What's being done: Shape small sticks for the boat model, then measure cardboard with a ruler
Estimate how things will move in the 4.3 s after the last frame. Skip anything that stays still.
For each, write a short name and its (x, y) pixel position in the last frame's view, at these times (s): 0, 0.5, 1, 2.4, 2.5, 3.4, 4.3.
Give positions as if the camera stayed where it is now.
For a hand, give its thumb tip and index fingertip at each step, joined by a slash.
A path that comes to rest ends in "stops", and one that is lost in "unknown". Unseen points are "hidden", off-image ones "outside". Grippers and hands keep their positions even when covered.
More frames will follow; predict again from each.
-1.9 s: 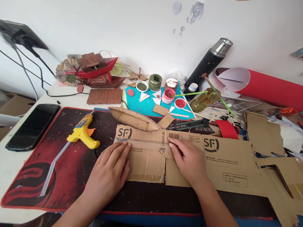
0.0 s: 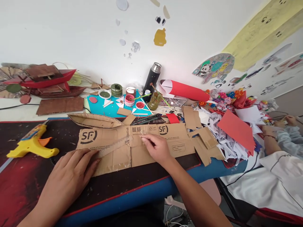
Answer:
clear plastic ruler: (105, 151) (92, 149) (106, 146) (115, 156) (115, 156) (108, 155) (128, 140)
long cardboard sheet with SF logos: (141, 146) (141, 146) (141, 146) (141, 146) (141, 146) (144, 150) (152, 169)
left hand: (95, 161)/(100, 152) (89, 158)/(95, 154) (98, 156)/(97, 152) (100, 164)/(109, 155) (101, 164)/(109, 155) (98, 161)/(106, 151) (124, 152)/(132, 135)
right hand: (143, 138)/(138, 138) (174, 131)/(170, 130) (159, 143)/(155, 143) (148, 135)/(144, 132) (146, 133)/(143, 128) (144, 128)/(145, 130) (149, 126)/(148, 133)

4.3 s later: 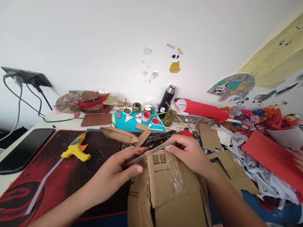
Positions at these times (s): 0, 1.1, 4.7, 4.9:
clear plastic ruler: (147, 154) (96, 78) hidden hidden
long cardboard sheet with SF logos: (167, 186) (155, 127) (120, 157) (119, 156)
left hand: (144, 165)/(150, 150) (124, 99)/(115, 107) unknown
right hand: (164, 144)/(164, 149) (177, 148)/(168, 151) (183, 159)/(186, 171) (183, 160)/(185, 171)

